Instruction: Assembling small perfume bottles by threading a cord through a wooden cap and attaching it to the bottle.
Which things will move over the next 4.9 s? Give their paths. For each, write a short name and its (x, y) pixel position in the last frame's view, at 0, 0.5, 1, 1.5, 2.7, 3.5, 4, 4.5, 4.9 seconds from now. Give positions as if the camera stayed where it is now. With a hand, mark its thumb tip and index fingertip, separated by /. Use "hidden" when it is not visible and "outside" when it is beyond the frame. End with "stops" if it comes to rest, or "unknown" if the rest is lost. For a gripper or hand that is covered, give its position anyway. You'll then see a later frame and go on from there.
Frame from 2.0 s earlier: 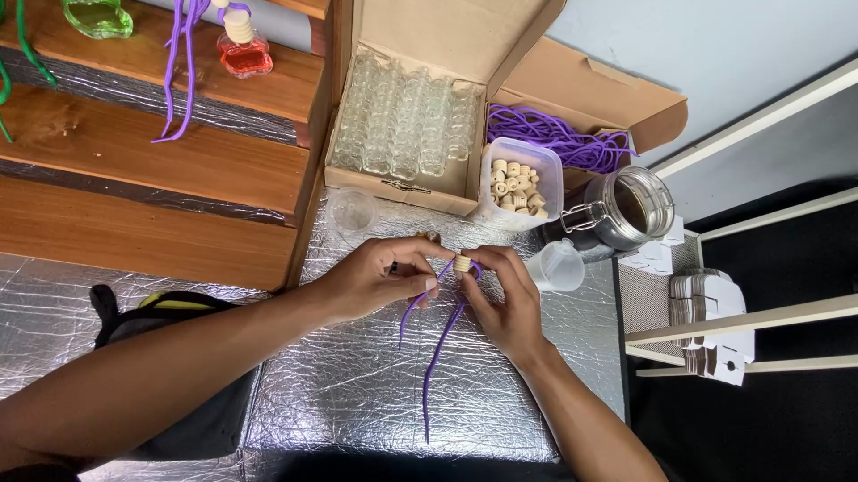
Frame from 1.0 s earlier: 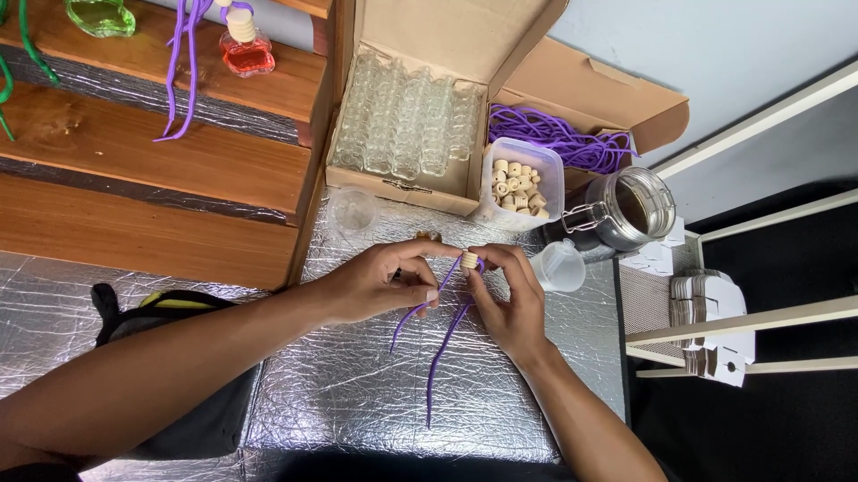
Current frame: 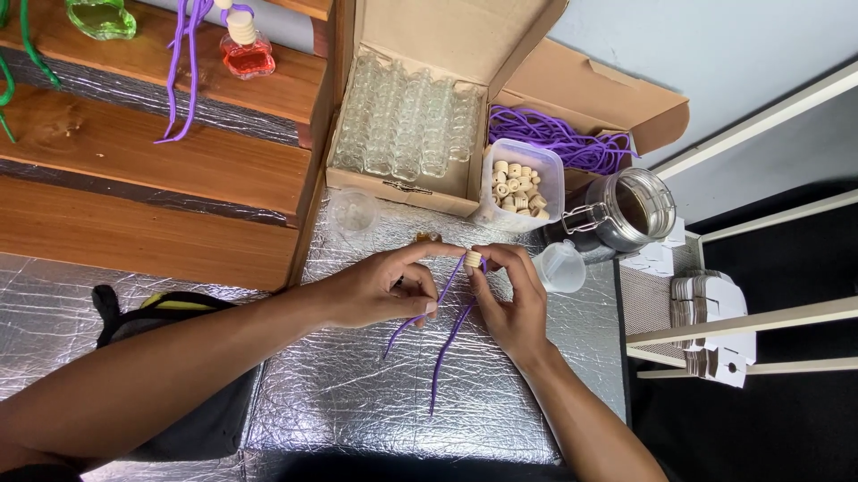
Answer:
purple cord: (463, 311) (464, 311) (464, 315) (464, 318) (451, 314) (425, 292) (435, 321) (450, 322) (453, 322)
wooden bottle cap: (473, 258) (474, 257) (476, 256) (474, 256) (441, 280) (411, 219) (438, 272) (455, 273) (458, 272)
left hand: (428, 308)/(458, 255) (428, 312)/(460, 254) (426, 317)/(459, 254) (428, 316)/(458, 252) (437, 290)/(446, 272) (408, 229)/(420, 197) (434, 271)/(429, 255) (432, 280)/(445, 272) (433, 285)/(449, 268)
right hand: (472, 266)/(478, 250) (473, 266)/(479, 250) (475, 264)/(480, 247) (474, 265)/(480, 247) (459, 294)/(436, 329) (428, 367)/(416, 388) (447, 307)/(456, 252) (454, 282)/(455, 262) (458, 281)/(460, 258)

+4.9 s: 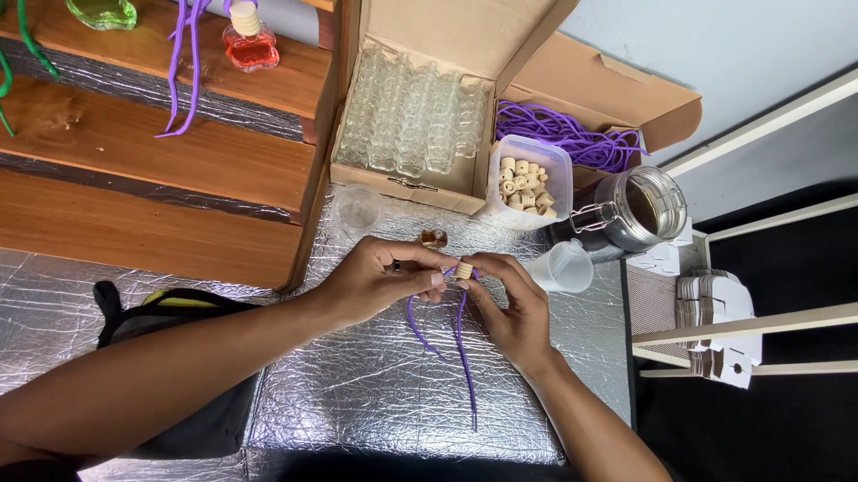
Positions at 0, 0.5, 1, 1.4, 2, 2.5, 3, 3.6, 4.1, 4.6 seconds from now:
purple cord: (459, 321) (470, 325) (472, 324) (474, 323) (470, 327) (469, 309) (432, 279) (442, 306) (459, 329) (460, 329)
wooden bottle cap: (464, 270) (468, 268) (464, 270) (466, 269) (451, 285) (448, 275) (415, 215) (432, 244) (454, 282) (460, 277)
left hand: (439, 284)/(455, 267) (440, 290)/(461, 264) (438, 282)/(457, 262) (437, 285)/(455, 264) (445, 291)/(458, 257) (442, 281)/(453, 262) (411, 218)/(422, 203) (429, 245)/(441, 226) (442, 282)/(449, 271) (439, 279)/(450, 271)
right hand: (464, 280)/(467, 257) (470, 278)/(471, 255) (464, 280)/(466, 259) (464, 279)/(468, 258) (447, 311)/(457, 268) (480, 283)/(436, 291) (446, 325)/(428, 342) (449, 312)/(434, 283) (455, 290)/(457, 267) (460, 284)/(465, 263)

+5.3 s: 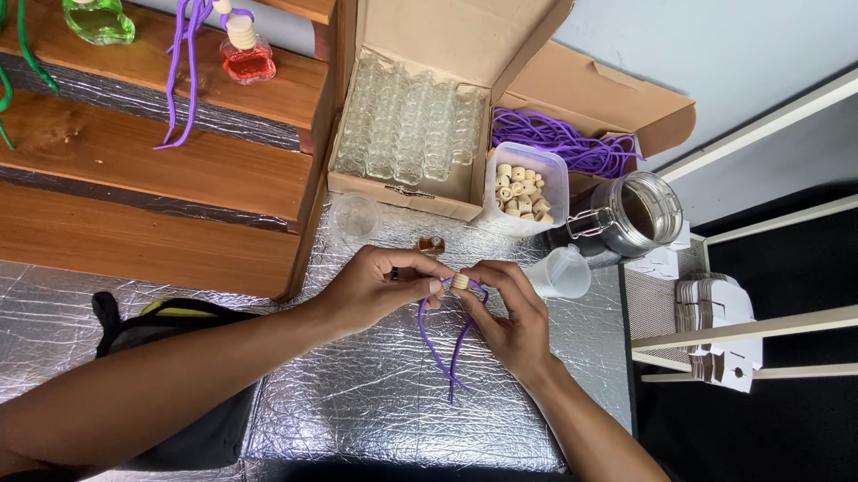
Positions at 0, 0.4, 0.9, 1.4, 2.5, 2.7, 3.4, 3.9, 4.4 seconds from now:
purple cord: (459, 335) (459, 334) (461, 334) (461, 334) (461, 350) (455, 349) (462, 319) (432, 314) (427, 314)
wooden bottle cap: (460, 281) (461, 281) (465, 279) (467, 279) (451, 308) (453, 309) (443, 278) (427, 248) (423, 235)
left hand: (436, 289)/(451, 276) (436, 290)/(453, 277) (437, 294)/(455, 276) (436, 296)/(456, 276) (444, 315)/(462, 294) (444, 319)/(461, 299) (435, 285)/(450, 263) (420, 258)/(439, 229) (418, 246)/(428, 220)
right hand: (460, 287)/(465, 269) (461, 287)/(465, 269) (464, 285)/(468, 268) (466, 285)/(471, 267) (499, 290)/(454, 269) (489, 289)/(443, 274) (465, 304)/(439, 313) (433, 351)/(423, 369) (426, 382)/(411, 398)

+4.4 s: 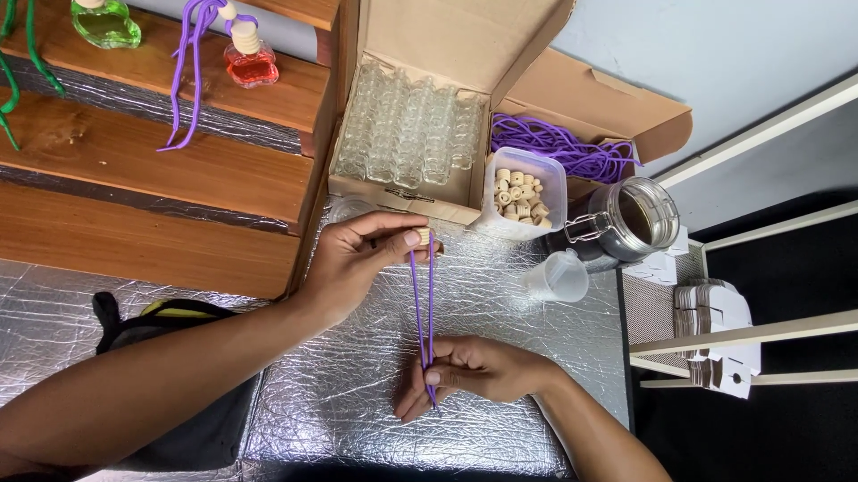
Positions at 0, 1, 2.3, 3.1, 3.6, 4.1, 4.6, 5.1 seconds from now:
purple cord: (425, 315) (428, 320) (464, 290) (443, 296) stops
wooden bottle cap: (421, 237) (423, 242) (433, 273) (431, 270) hidden hidden hidden hidden
left hand: (417, 247)/(427, 221) (418, 253)/(428, 230) (443, 357)/(448, 357) (438, 306)/(442, 296) (436, 303)/(442, 291) (438, 299)/(435, 282) stops
right hand: (423, 382)/(408, 398) (429, 404)/(416, 399) (455, 337)/(433, 331) (450, 305)/(447, 301) (450, 308)/(450, 302) (454, 301)/(459, 279) (452, 301)/(450, 289) (462, 294)/(451, 288)

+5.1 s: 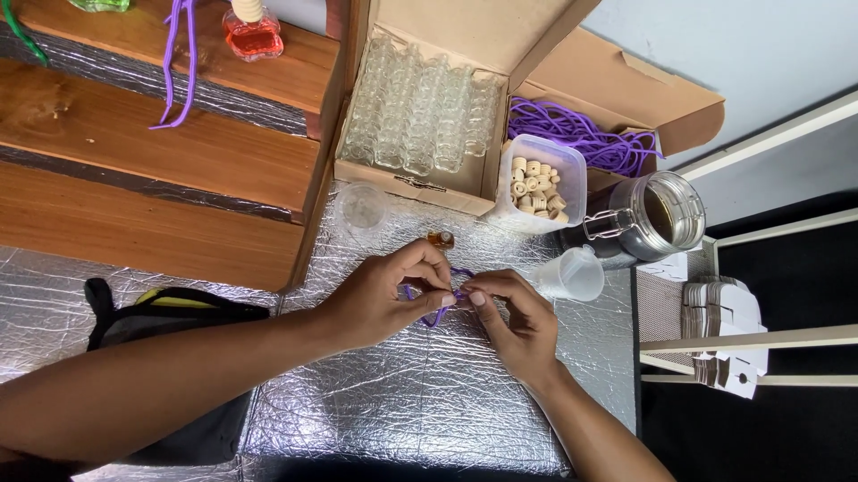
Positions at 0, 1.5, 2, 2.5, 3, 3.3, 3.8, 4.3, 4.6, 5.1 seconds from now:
left hand: (447, 301)/(445, 283) (445, 309)/(455, 309) (446, 315)/(457, 310) (442, 300)/(452, 302) (437, 297)/(449, 303) (435, 295)/(446, 300) (433, 294)/(443, 298) (434, 292)/(443, 296) (440, 284)/(451, 289) (438, 281)/(447, 287)
right hand: (474, 292)/(464, 286) (481, 290)/(476, 296) (476, 294)/(473, 302) (487, 283)/(481, 288) (610, 229)/(608, 227) (566, 176)/(564, 166) (554, 165)/(551, 171) (542, 189)/(550, 182) (498, 278)/(500, 253) (502, 277)/(495, 260)

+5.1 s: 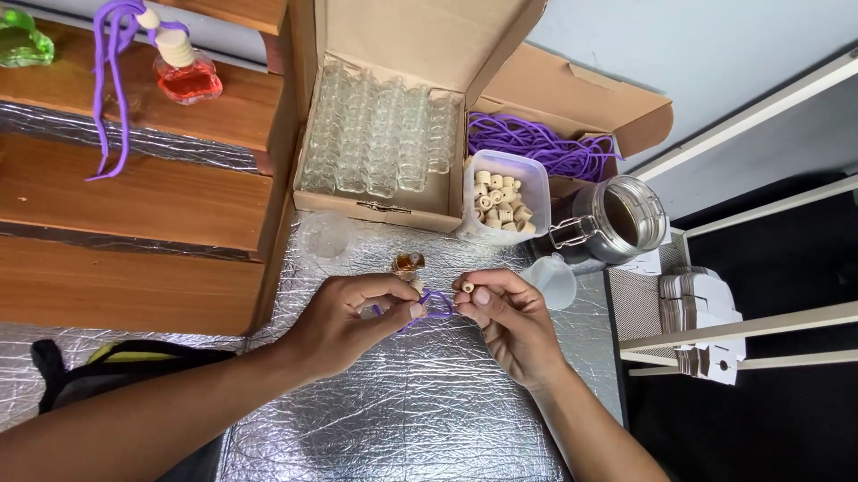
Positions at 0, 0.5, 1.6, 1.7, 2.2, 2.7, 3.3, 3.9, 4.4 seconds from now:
purple cord: (433, 305) (436, 303) (415, 310) (414, 310) (408, 316) (421, 308) (432, 328) (448, 316) (423, 345)
small wooden bead: (466, 287) (457, 299) (428, 325) (427, 324) (427, 330) (429, 332) hidden hidden hidden
left hand: (408, 309)/(419, 314) (421, 320)/(427, 320) (417, 334)/(424, 334) (418, 334)/(425, 332) (422, 344)/(423, 341) (421, 345)/(424, 340) (423, 346)/(426, 332) (418, 342)/(428, 325) (419, 321)/(436, 385)
right hand: (476, 294)/(468, 277) (459, 318)/(469, 295) (437, 345)/(441, 316) (441, 338)/(443, 314) (439, 332)/(436, 322) (443, 329)/(438, 324) (450, 327)/(445, 322) (507, 300)/(500, 296) (467, 363)/(469, 359)

